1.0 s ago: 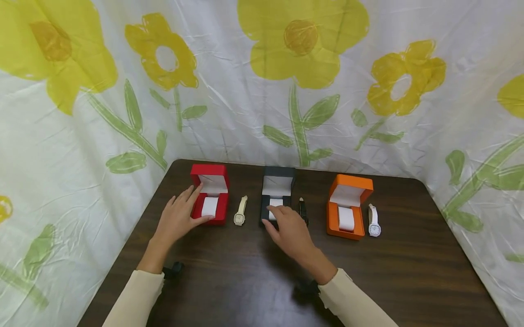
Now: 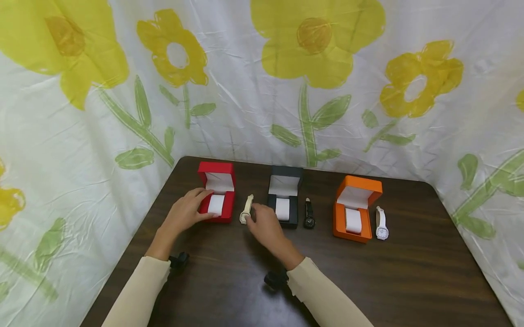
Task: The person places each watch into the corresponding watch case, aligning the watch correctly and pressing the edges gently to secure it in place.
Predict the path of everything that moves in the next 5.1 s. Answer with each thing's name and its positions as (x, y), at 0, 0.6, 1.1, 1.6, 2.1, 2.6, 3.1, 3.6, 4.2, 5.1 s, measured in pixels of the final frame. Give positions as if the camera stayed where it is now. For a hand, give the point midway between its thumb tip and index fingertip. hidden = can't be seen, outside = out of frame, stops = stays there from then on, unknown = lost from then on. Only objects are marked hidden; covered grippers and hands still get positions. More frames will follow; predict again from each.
cream wristwatch: (246, 214) (245, 215) (245, 214) (243, 216) (241, 216) (240, 216) (241, 216) (241, 217) (245, 216) (262, 218)
right hand: (245, 212) (243, 221) (241, 220) (240, 220) (238, 222) (238, 222) (239, 223) (239, 222) (243, 221) (260, 222)

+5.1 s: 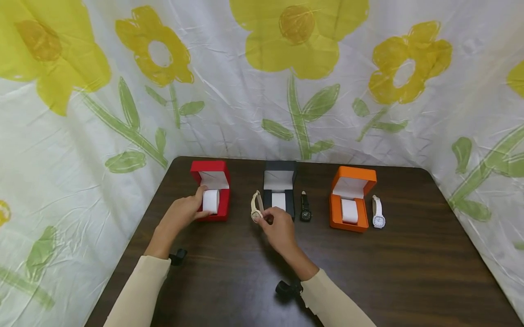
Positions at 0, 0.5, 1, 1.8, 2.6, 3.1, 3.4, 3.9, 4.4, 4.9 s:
cream wristwatch: (256, 214) (258, 214) (258, 215) (259, 215) (264, 215) (264, 216) (267, 215) (279, 210) (290, 208) (294, 207)
white watch cushion: (210, 201) (213, 203) (213, 202) (213, 202) (213, 199) (213, 201) (212, 200) (214, 198) (239, 208) (259, 212)
left hand: (204, 203) (206, 204) (209, 204) (206, 203) (206, 201) (207, 201) (207, 200) (209, 198) (234, 208) (254, 211)
right hand: (255, 219) (257, 219) (257, 219) (258, 219) (263, 219) (263, 220) (266, 219) (279, 215) (289, 212) (294, 209)

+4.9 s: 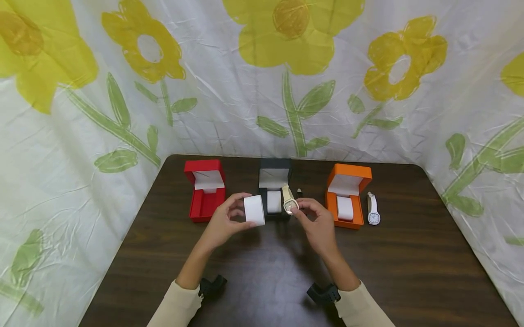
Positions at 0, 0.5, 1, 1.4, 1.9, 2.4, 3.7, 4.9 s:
cream wristwatch: (290, 205) (295, 202) (293, 203) (289, 205) (282, 207) (282, 205) (283, 212) (288, 216)
white watch cushion: (255, 211) (268, 210) (278, 213) (277, 211) (274, 208) (273, 206) (275, 210) (280, 215)
left hand: (249, 210) (262, 208) (272, 210) (272, 208) (268, 206) (267, 205) (269, 209) (272, 214)
right hand: (289, 208) (294, 205) (293, 205) (289, 207) (282, 214) (283, 215) (288, 219) (287, 218)

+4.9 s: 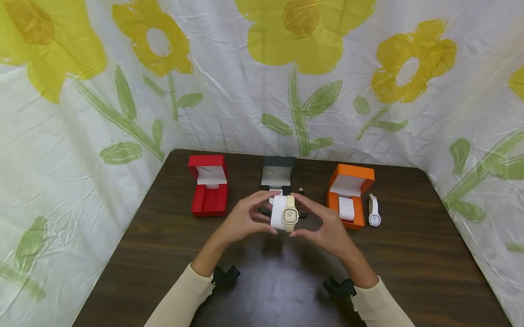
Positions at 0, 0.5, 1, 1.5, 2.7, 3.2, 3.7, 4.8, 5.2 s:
cream wristwatch: (291, 214) (290, 214) (288, 214) (287, 216) (287, 216) (271, 213) (260, 211) (226, 204) (218, 200)
white watch cushion: (282, 213) (284, 213) (285, 214) (286, 215) (286, 216) (271, 214) (260, 213) (227, 206) (219, 202)
left hand: (275, 212) (278, 213) (278, 213) (279, 215) (277, 216) (263, 213) (252, 212) (218, 206) (211, 202)
right hand: (290, 216) (288, 216) (286, 216) (285, 217) (283, 220) (275, 217) (263, 216) (229, 207) (219, 204)

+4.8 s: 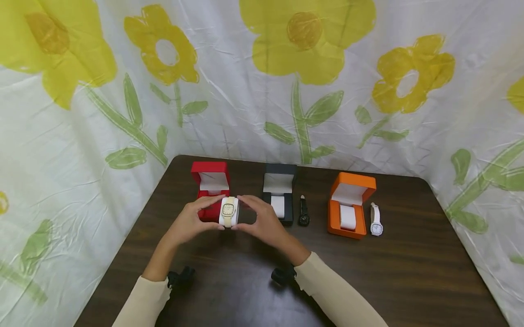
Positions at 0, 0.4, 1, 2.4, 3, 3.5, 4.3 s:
cream wristwatch: (228, 210) (220, 206) (214, 201) stops
white watch cushion: (229, 212) (221, 208) (215, 203) stops
left hand: (221, 211) (213, 208) (207, 202) stops
right hand: (231, 213) (221, 210) (216, 203) stops

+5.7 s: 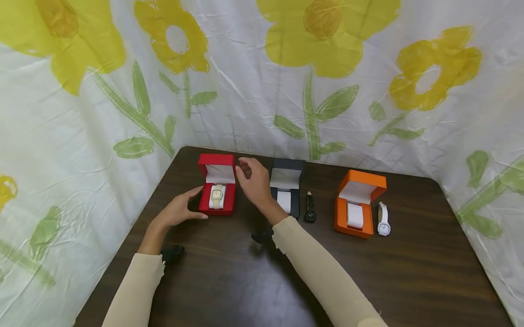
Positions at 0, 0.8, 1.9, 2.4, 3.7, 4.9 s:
red watch box: (218, 184) (218, 185) (217, 187) (217, 189) (216, 192) (216, 196)
right hand: (233, 164) (227, 158) (222, 166) (221, 171) (219, 182) (219, 200)

